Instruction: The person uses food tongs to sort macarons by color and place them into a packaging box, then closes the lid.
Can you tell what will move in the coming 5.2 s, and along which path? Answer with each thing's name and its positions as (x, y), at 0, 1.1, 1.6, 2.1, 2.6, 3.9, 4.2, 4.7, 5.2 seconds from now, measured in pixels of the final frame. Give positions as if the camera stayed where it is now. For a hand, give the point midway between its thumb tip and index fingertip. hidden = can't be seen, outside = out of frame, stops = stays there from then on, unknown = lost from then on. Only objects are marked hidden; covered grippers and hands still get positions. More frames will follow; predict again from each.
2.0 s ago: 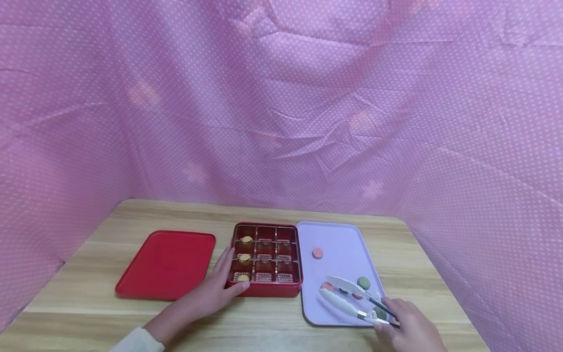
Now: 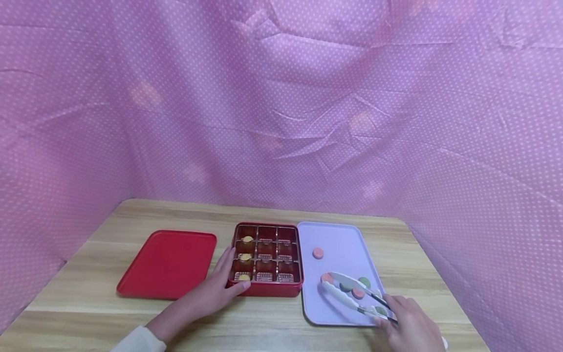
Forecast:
white-tipped food tongs: (362, 300) (312, 278) (307, 277) (313, 276) (332, 272) (351, 266) stops
pink macaron: (326, 279) (274, 265) (264, 278) stops
right hand: (375, 307) (321, 283) (314, 282) (321, 281) (339, 278) (360, 271) stops

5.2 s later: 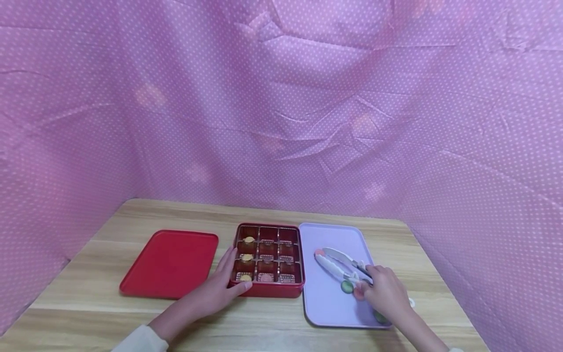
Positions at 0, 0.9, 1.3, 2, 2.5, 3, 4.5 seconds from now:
white-tipped food tongs: (351, 270) (349, 266) (344, 259) (314, 259) (303, 261) (304, 261) (352, 272)
pink macaron: (319, 253) (319, 248) (311, 239) (280, 242) (269, 248) (268, 259) (268, 259)
right hand: (360, 274) (358, 272) (350, 264) (321, 263) (310, 265) (311, 266) (359, 279)

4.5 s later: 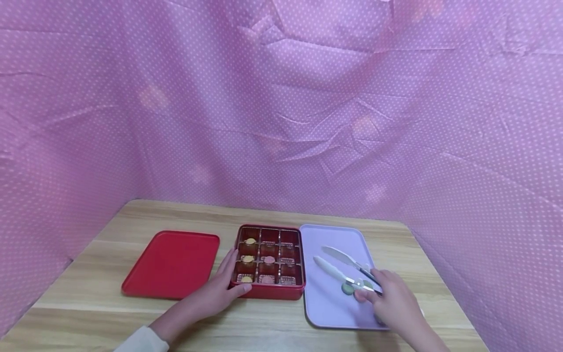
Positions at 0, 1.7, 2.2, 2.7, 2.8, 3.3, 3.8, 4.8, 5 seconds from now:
white-tipped food tongs: (353, 273) hidden (397, 318) (397, 319) (397, 319) (395, 313) (385, 300) (344, 266) (333, 260)
pink macaron: (359, 293) (359, 293) (359, 293) (360, 293) (360, 293) (358, 288) (349, 276) (310, 246) (299, 242)

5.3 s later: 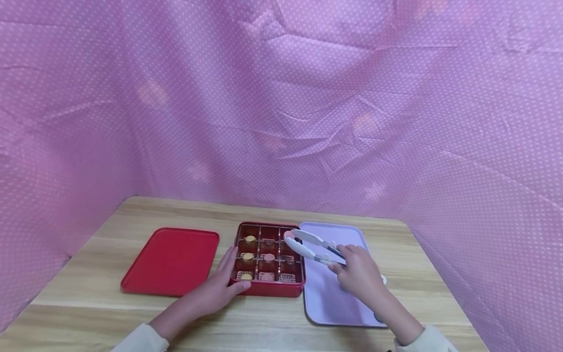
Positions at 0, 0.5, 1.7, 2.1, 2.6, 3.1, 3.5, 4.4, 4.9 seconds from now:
white-tipped food tongs: (321, 251) (304, 246) (304, 245) (310, 249) (326, 257) (353, 273) (368, 290) (378, 306) (380, 309)
pink macaron: (289, 236) (274, 232) (268, 239) stops
right hand: (329, 256) (310, 251) (309, 252) (316, 255) (332, 263) (360, 281) (375, 296) (389, 314) (391, 315)

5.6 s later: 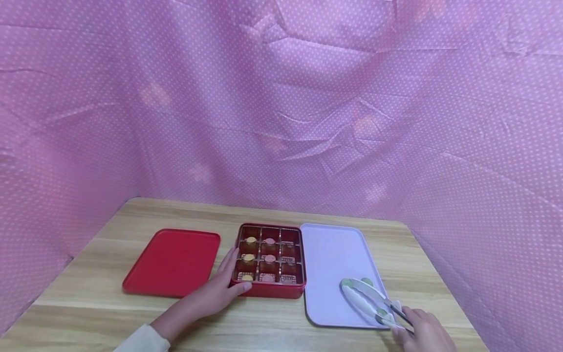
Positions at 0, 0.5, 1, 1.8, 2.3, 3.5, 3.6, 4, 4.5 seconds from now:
white-tipped food tongs: (381, 309) (370, 296) (350, 287) (333, 285) (333, 285) (369, 295) (373, 296) (391, 301) (397, 305)
green macaron: (347, 284) (335, 273) (313, 265) (295, 267) (290, 279) stops
right hand: (393, 316) (381, 305) (360, 293) (341, 291) (342, 291) (378, 300) (383, 302) (400, 309) (409, 315)

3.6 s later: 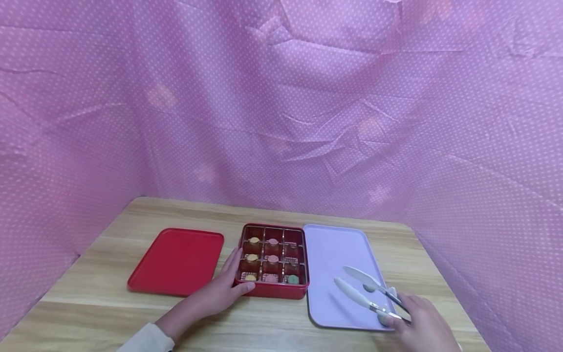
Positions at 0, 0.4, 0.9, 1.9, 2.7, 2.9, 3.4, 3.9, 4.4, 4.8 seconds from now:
white-tipped food tongs: (376, 298) (394, 303) (400, 307) (400, 311) (395, 309) (398, 310) (398, 313) (396, 308) (381, 297) (365, 285)
green macaron: (369, 287) (369, 287) (369, 287) (368, 287) (364, 285) (365, 287) (365, 287) (362, 282) (346, 271) (330, 262)
right hand: (386, 304) (403, 311) (412, 318) (411, 322) (408, 318) (410, 321) (411, 324) (409, 319) (392, 304) (375, 293)

